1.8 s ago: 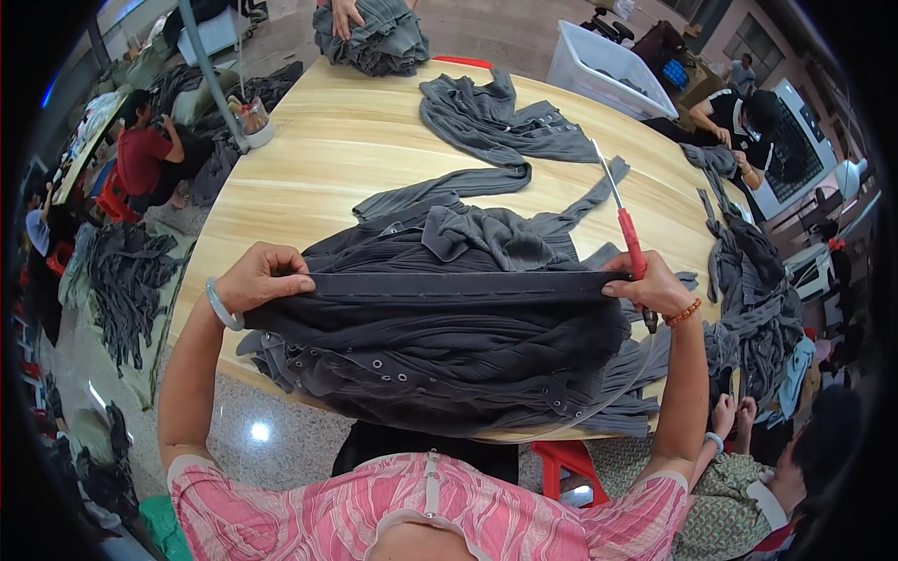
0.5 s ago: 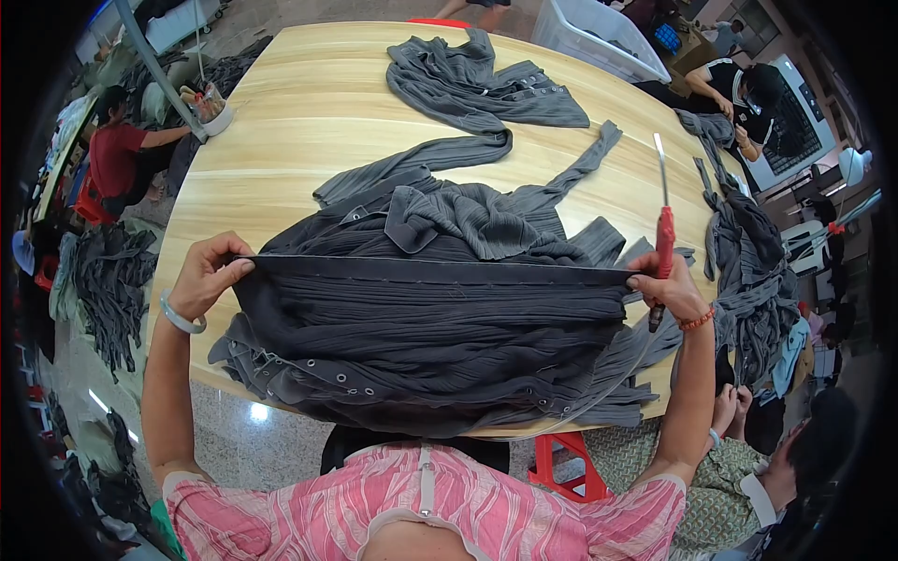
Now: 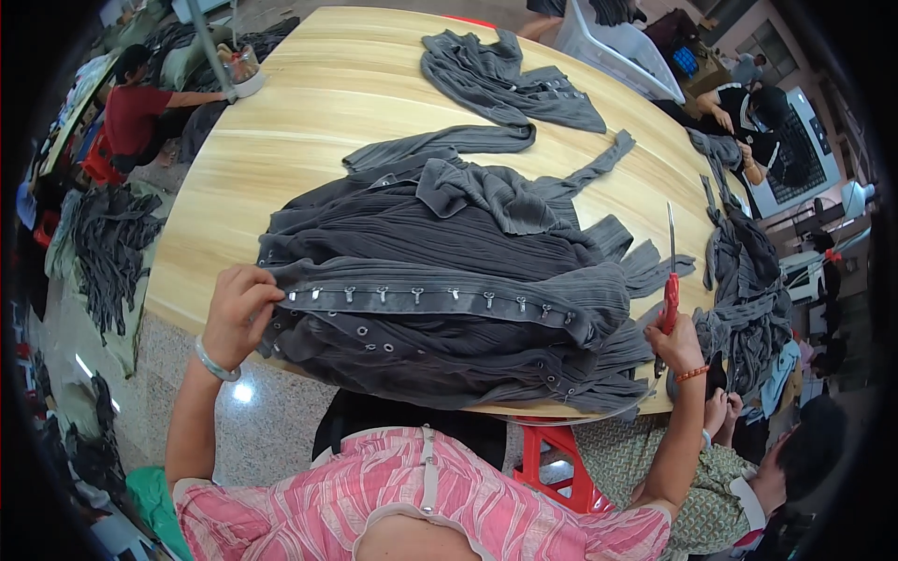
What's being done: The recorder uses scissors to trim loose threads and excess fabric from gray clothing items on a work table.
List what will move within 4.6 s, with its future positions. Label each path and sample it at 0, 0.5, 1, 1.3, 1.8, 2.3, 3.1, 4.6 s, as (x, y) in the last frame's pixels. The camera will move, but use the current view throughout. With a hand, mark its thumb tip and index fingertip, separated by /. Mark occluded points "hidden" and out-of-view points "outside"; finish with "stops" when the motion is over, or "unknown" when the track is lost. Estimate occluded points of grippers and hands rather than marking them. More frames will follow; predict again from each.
red-handled air blow gun with metal nozzle: (671, 299) (638, 325) (505, 352) (485, 342) (597, 405) (600, 410) (598, 423) (541, 303)
gray ribbed top with hook fasteners: (442, 311) (374, 316) (382, 302) (389, 303) (486, 314) (523, 302) (527, 294) (552, 199)
left hand: (267, 308)/(272, 298) (467, 356)/(475, 288) (458, 361)/(475, 299) (453, 364)/(472, 300) (467, 323)/(484, 297) (515, 321)/(520, 312) (541, 332)/(538, 327) (512, 91)/(541, 17)
right hand: (647, 331)/(653, 329) (621, 343)/(619, 325) (513, 379)/(515, 350) (499, 367)/(505, 336) (595, 428)/(608, 405) (596, 431)/(609, 413) (593, 440)/(606, 428) (534, 326)/(533, 299)

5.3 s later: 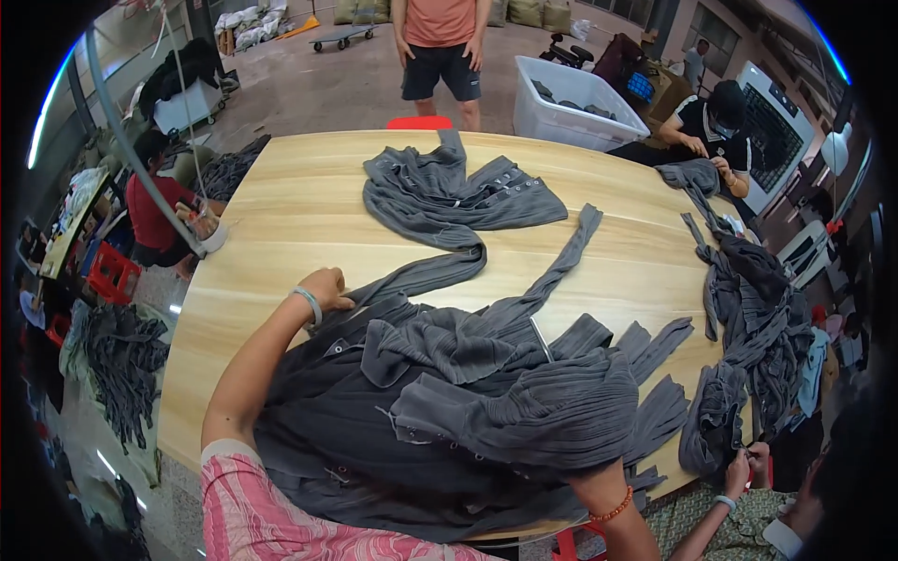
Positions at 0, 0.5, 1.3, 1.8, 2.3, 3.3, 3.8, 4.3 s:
red-handled air blow gun with metal nozzle: (544, 348) (557, 330) (607, 326) (641, 366) (630, 350) (587, 330) (603, 404) (585, 409)
gray ribbed top with hook fasteners: (512, 407) (528, 400) (484, 277) (454, 289) (487, 292) (464, 266) (475, 270) (465, 266)
gray ribbed top with hook fasteners: (379, 393) (379, 393) (379, 393) (416, 399) (452, 410) stops
gray ribbed top with hook fasteners: (452, 199) (431, 163) stops
left hand: (354, 300)/(339, 283) (525, 317)/(516, 234) (336, 267)/(348, 256) (317, 376)/(316, 353) (355, 302)/(366, 265) (309, 287)/(326, 273) (388, 290)/(400, 263) (601, 331)/(604, 325)
right hand: (557, 454)/(560, 419) (563, 442)/(567, 405) (605, 326)/(607, 320) (632, 383)/(637, 398) (621, 369)/(628, 385) (583, 350)/(598, 363) (595, 421)/(603, 432) (588, 426)/(597, 435)

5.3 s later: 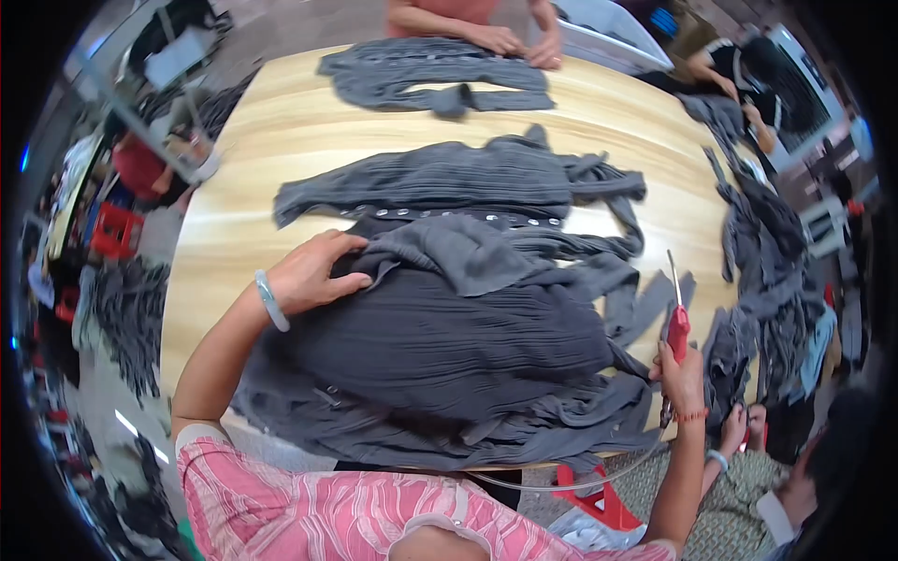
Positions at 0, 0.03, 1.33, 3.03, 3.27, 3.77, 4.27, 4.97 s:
red-handled air blow gun with metal nozzle: (678, 331) (675, 328) (676, 227) (691, 338) (563, 412) (406, 416) (521, 453) (564, 460)
gray ribbed top with hook fasteners: (449, 316) (444, 319) (453, 292) (437, 311) (434, 299) (436, 300) (458, 298) (460, 286)
left hand: (369, 282)/(368, 242) (357, 292)/(354, 253) (294, 307)/(301, 280) (320, 407)/(302, 362) (380, 407)/(367, 351) (374, 413)/(359, 353) (380, 350)/(411, 326) (441, 380)/(484, 356)
right hand: (658, 341)/(656, 359) (654, 338)/(651, 355) (646, 269)/(641, 252) (670, 365)/(674, 350) (559, 434)/(557, 405) (418, 442)/(419, 410) (523, 477)/(529, 449) (565, 478)/(572, 456)

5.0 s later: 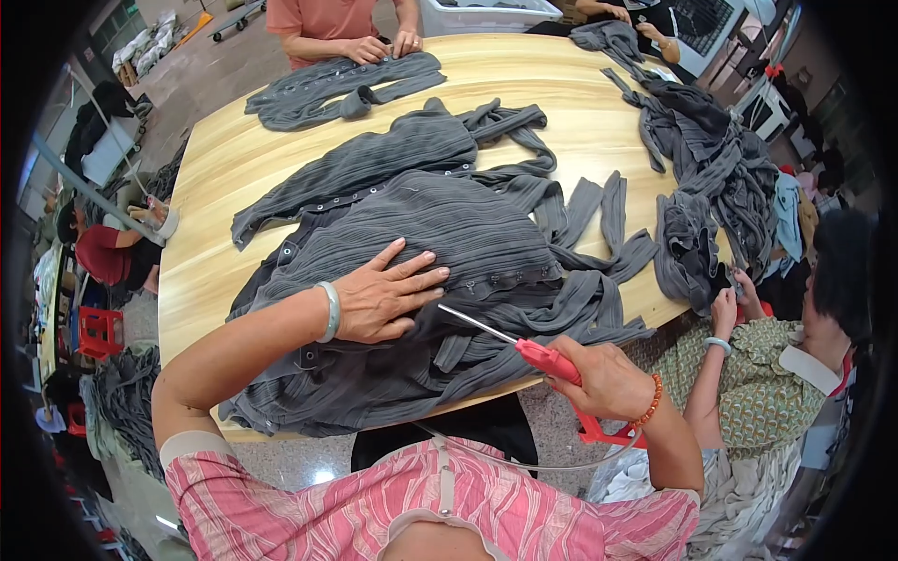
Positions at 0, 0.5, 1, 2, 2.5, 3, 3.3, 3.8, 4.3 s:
red-handled air blow gun with metal nozzle: (546, 360) (548, 366) (559, 367) (612, 357) (611, 365) (628, 354) (644, 338) (556, 311) (485, 318)
gray ribbed top with hook fasteners: (414, 252) (422, 249) (426, 242) (413, 246) (401, 251) (388, 255) (388, 254) (362, 286) (351, 283)
left hand: (409, 323)/(440, 290) (436, 344)/(459, 312) (481, 290)/(511, 269) (527, 280)/(539, 266) (539, 284)/(541, 279) (557, 267)/(569, 252) (573, 275)/(579, 258) (270, 349)/(258, 311) (238, 284)/(237, 278)
right hand: (555, 379)/(552, 354) (557, 384)/(561, 359) (566, 387)/(569, 364) (606, 374)/(618, 359) (608, 383)/(615, 364) (618, 371)/(619, 343) (624, 346)/(622, 335) (541, 329)/(536, 312) (476, 334)/(467, 317)

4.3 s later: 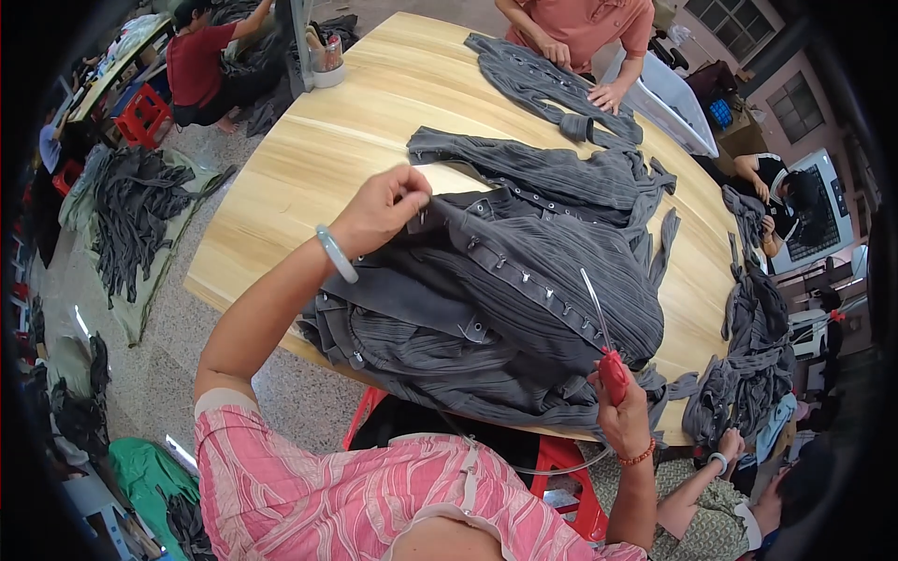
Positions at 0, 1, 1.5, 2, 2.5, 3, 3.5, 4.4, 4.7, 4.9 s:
red-handled air blow gun with metal nozzle: (613, 376) (613, 379) (577, 402) (622, 298) (737, 233) (675, 230) (688, 251) (698, 290) (689, 304) (638, 302)
gray ribbed top with hook fasteners: (547, 288) (519, 282) (558, 284) (669, 177) (698, 134) (621, 141) (622, 161) (579, 171) stops
left hand: (425, 201)/(426, 195) (382, 257)/(405, 214) (416, 164)/(435, 151) (835, 157)/(855, 176) outside (567, 40)/(568, 37) (514, 61)/(515, 58) (456, 142)/(462, 123) (495, 315)/(484, 269) (481, 328)/(502, 292)
right hand: (598, 383)/(600, 367) (598, 388)/(600, 372) (564, 418)/(563, 387) (608, 313)/(616, 299) (727, 233)/(727, 239) (669, 243)/(676, 249) (685, 257)/(690, 257) (689, 299)/(690, 310) (673, 307)/(669, 327) (613, 335)/(627, 316)

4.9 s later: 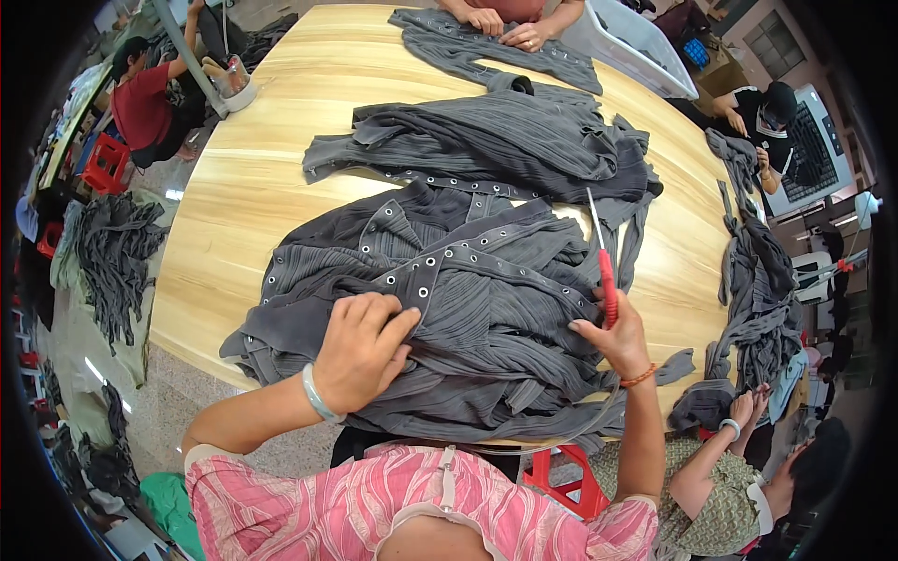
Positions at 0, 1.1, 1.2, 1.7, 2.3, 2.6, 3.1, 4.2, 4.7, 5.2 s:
red-handled air blow gun with metal nozzle: (608, 283) (681, 310) (669, 342) (615, 291) (556, 285) (565, 291) (665, 258) (632, 317) (669, 322) (654, 373)
gray ribbed top with hook fasteners: (449, 309) (450, 350) (435, 374) (430, 367) (432, 367) (426, 378) (450, 354) (461, 333) (436, 334) (420, 335)
left hand: (402, 352)/(414, 313) (298, 355)/(307, 346) (303, 436)/(314, 429) (280, 335)/(275, 311) (281, 383)/(280, 367) (297, 442)/(285, 426) (275, 331)/(288, 291) (313, 326)/(311, 297) (291, 311)/(290, 304) (282, 351)/(283, 335)
right hand: (580, 325)/(596, 300) (651, 349)/(654, 321) (649, 383)/(645, 354) (576, 332)/(598, 293) (545, 327)/(554, 291) (550, 332)/(558, 297) (654, 290)/(651, 269) (618, 344)/(615, 337) (643, 346)/(658, 308) (645, 387)/(654, 374)

